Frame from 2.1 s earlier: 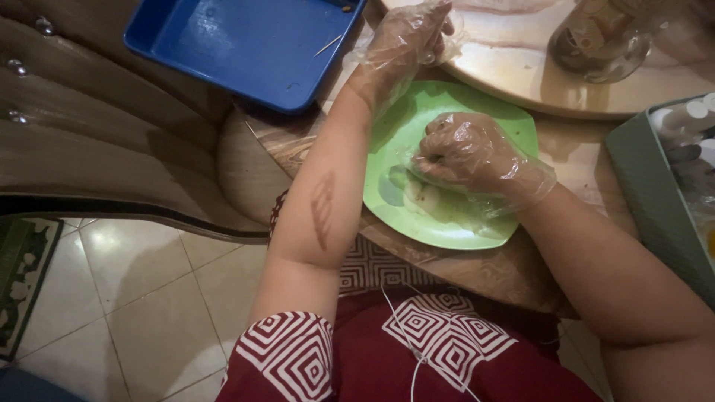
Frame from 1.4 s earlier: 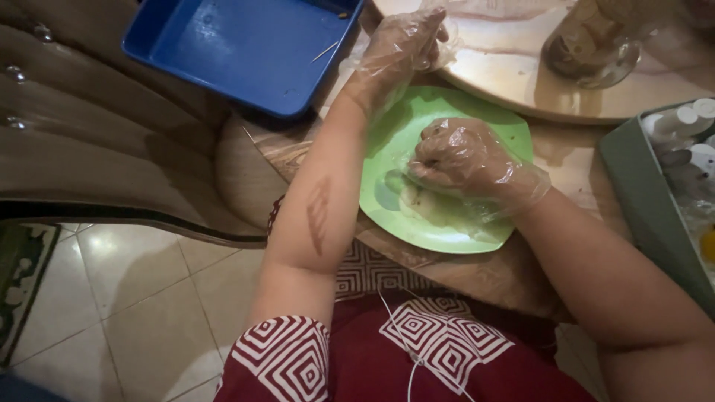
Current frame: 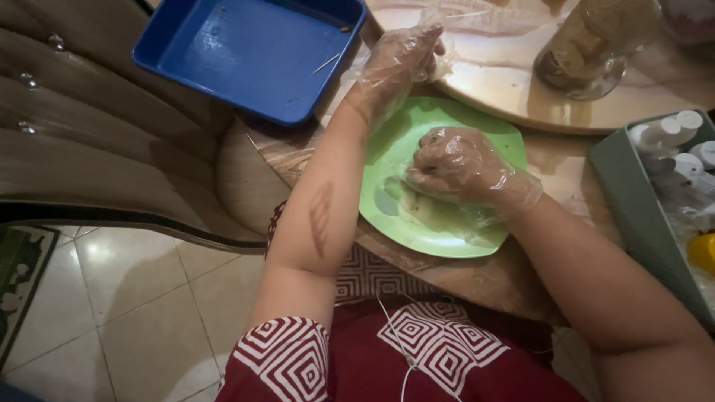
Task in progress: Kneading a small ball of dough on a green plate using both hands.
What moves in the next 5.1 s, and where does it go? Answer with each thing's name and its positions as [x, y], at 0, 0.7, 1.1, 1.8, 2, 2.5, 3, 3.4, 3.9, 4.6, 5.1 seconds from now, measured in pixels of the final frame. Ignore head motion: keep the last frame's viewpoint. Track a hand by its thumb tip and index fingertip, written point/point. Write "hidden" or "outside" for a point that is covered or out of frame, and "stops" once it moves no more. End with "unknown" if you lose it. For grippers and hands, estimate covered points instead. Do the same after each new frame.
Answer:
right hand: [406, 170]/[429, 176] [400, 163]/[421, 163] [415, 162]/[436, 162] [419, 139]/[426, 156] [421, 136]/[432, 165] [407, 148]/[398, 132] [401, 162]/[420, 154] [415, 138]/[416, 143] [425, 131]/[437, 129] [426, 134]/[436, 145] [413, 151]/[432, 157]

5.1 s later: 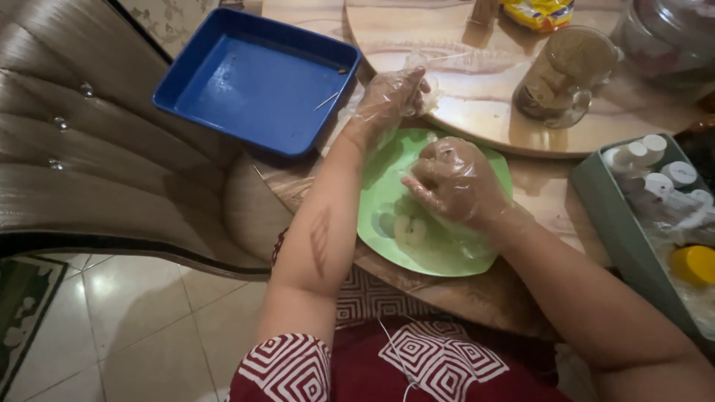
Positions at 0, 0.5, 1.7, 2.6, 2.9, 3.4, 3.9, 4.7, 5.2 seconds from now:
right hand: [406, 178]/[424, 183] [396, 186]/[409, 177] [406, 168]/[420, 166] [414, 170]/[425, 186] [419, 172]/[425, 188] [414, 159]/[424, 160] [400, 194]/[413, 185] [422, 153]/[429, 166] [415, 165]/[420, 164]

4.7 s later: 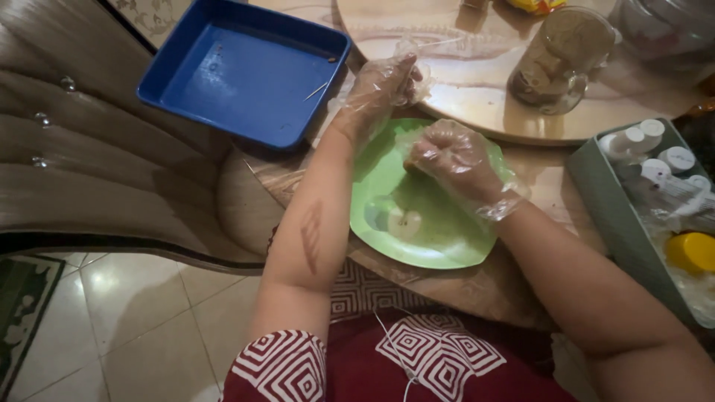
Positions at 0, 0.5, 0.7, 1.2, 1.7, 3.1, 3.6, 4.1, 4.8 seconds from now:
brown dough ball: [413, 166] hidden hidden hidden [421, 178] [409, 172] [405, 180] hidden hidden
right hand: [414, 144]/[422, 157] [408, 157]/[413, 155] [397, 162]/[403, 159] [403, 157]/[418, 166] [405, 132]/[409, 124] [393, 174]/[423, 165] [397, 191]/[414, 175] [382, 189]/[399, 161] [400, 176]/[404, 181]

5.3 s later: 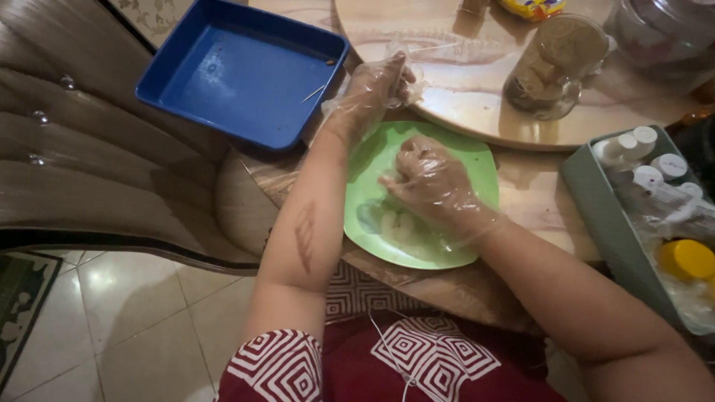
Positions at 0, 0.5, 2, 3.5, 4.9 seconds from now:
right hand: [380, 179]/[401, 173] [401, 176]/[412, 187] [377, 170]/[413, 173] [401, 161]/[392, 142] [402, 159]/[409, 172]

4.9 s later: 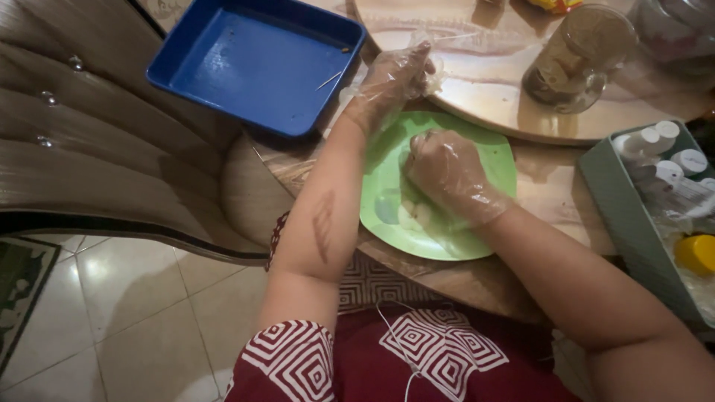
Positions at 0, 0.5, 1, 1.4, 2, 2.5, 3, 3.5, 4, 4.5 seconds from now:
brown dough ball: hidden hidden hidden hidden [441, 171] [437, 172] [436, 172] [430, 169] stops
right hand: [417, 150]/[423, 163] [417, 156]/[427, 166] [421, 156]/[423, 174] [419, 160]/[420, 180] [451, 133]/[449, 133] [438, 170]/[441, 165] [440, 176]/[444, 166] [433, 185]/[447, 181] [436, 192]/[443, 176] [445, 194]/[444, 167]

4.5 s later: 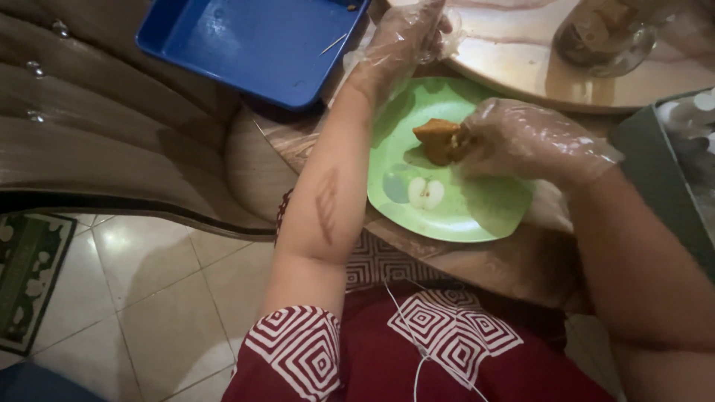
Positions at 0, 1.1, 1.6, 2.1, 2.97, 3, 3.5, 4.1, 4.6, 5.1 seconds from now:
brown dough ball: [440, 141] [437, 140] [430, 146] [434, 149] [460, 153] [460, 153] hidden hidden hidden hidden
right hand: [462, 170]/[462, 140] [454, 144]/[444, 125] [418, 144]/[423, 145] [416, 158]/[434, 153] [435, 118]/[436, 132] [436, 120]/[446, 137] [438, 129]/[461, 130] [428, 130]/[440, 152] [435, 114]/[450, 135] [430, 174]/[413, 154]

